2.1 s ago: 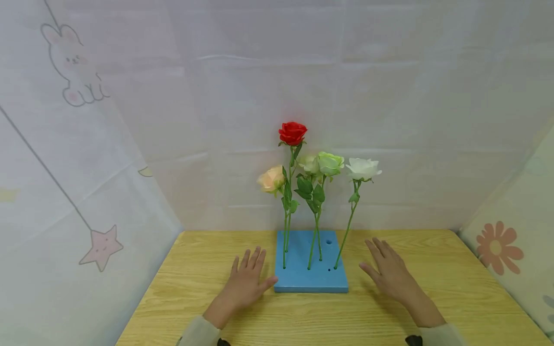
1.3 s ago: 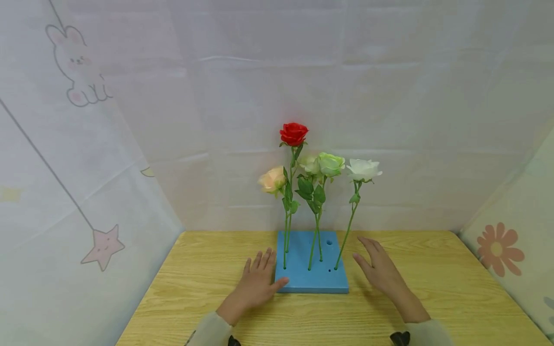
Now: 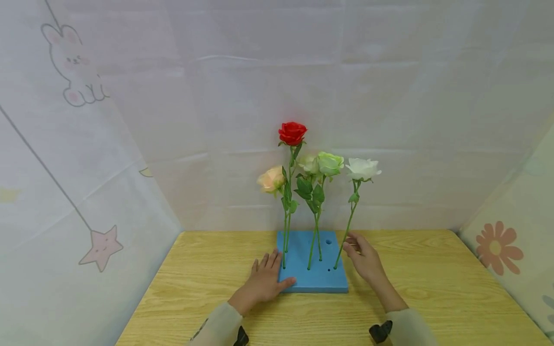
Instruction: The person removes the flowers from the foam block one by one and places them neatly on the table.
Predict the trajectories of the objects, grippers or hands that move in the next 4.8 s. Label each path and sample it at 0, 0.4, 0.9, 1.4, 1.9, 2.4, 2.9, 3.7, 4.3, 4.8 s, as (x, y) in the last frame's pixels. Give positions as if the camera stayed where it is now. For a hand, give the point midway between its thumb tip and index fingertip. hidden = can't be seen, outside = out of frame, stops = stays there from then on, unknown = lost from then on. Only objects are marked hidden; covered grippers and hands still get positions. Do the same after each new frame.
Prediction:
white artificial rose: (353, 208) (353, 208) (354, 208) (354, 208) (355, 207) (357, 204) (356, 200) (368, 207) (377, 219) (383, 232)
right hand: (338, 237) (335, 237) (334, 240) (333, 242) (333, 241) (335, 237) (339, 233) (355, 241) (365, 253) (373, 263)

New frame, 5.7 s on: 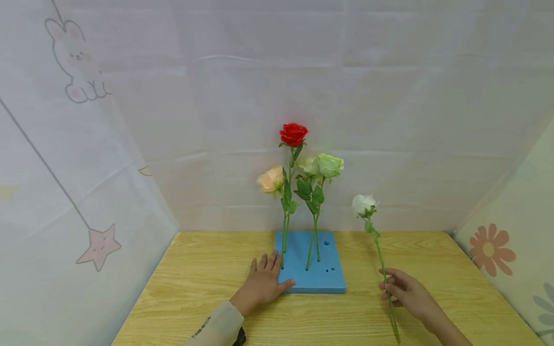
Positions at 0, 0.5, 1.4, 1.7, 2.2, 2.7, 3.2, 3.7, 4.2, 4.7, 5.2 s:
white artificial rose: (380, 254) (377, 262) (370, 272) (369, 272) (362, 271) (357, 271) stops
right hand: (374, 278) (373, 286) (373, 296) (371, 296) (367, 295) (366, 292) (359, 280) (349, 272) (340, 262) (329, 256) (324, 250)

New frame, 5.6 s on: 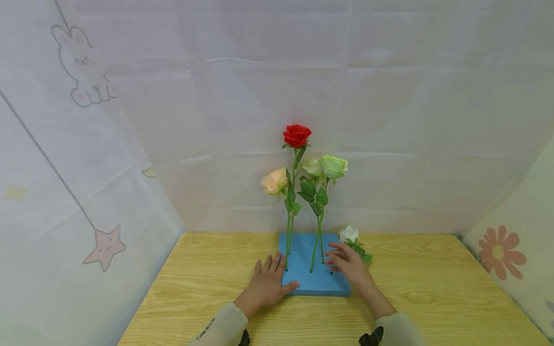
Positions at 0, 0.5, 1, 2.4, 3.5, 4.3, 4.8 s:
light green artificial rose: (323, 213) (323, 213) (323, 213) (321, 213) (333, 205) (351, 208) (360, 211)
right hand: (322, 250) (317, 248) (313, 244) (304, 247) (314, 238) (331, 247) (343, 248)

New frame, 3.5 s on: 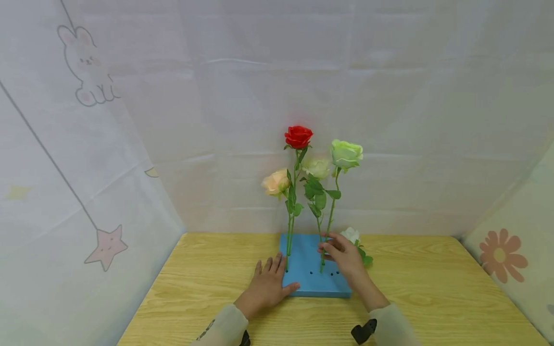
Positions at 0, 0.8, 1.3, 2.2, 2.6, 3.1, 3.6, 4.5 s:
light green artificial rose: (333, 206) (352, 210) (361, 212) (374, 218) (382, 224) (388, 230) (398, 238) (410, 253)
right hand: (315, 239) (332, 248) (343, 249) (360, 256) (368, 259) (376, 266) (389, 275) (405, 288)

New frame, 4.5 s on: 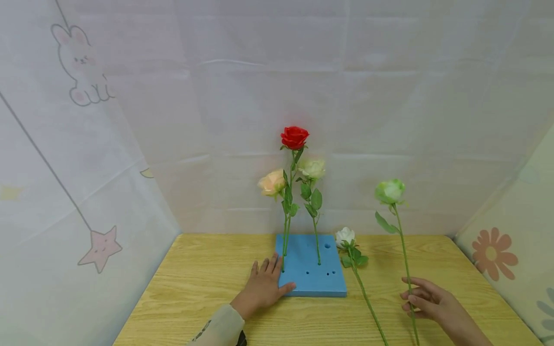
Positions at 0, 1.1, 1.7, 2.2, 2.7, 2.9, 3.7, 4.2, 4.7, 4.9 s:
light green artificial rose: (404, 252) (404, 262) (401, 271) (399, 276) (395, 280) (394, 281) (387, 283) (383, 282) stops
right hand: (400, 287) (407, 296) (404, 302) (402, 308) (397, 312) (397, 313) (394, 313) (397, 312) (389, 295) (383, 290)

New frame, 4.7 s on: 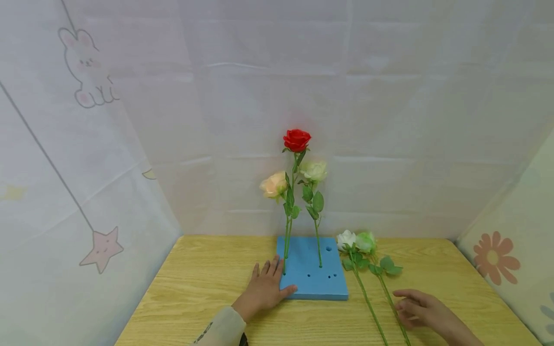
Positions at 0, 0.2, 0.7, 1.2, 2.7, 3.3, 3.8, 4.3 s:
right hand: (391, 298) (385, 293) (367, 280) (351, 270) (318, 258) (310, 255) (304, 250) (298, 246)

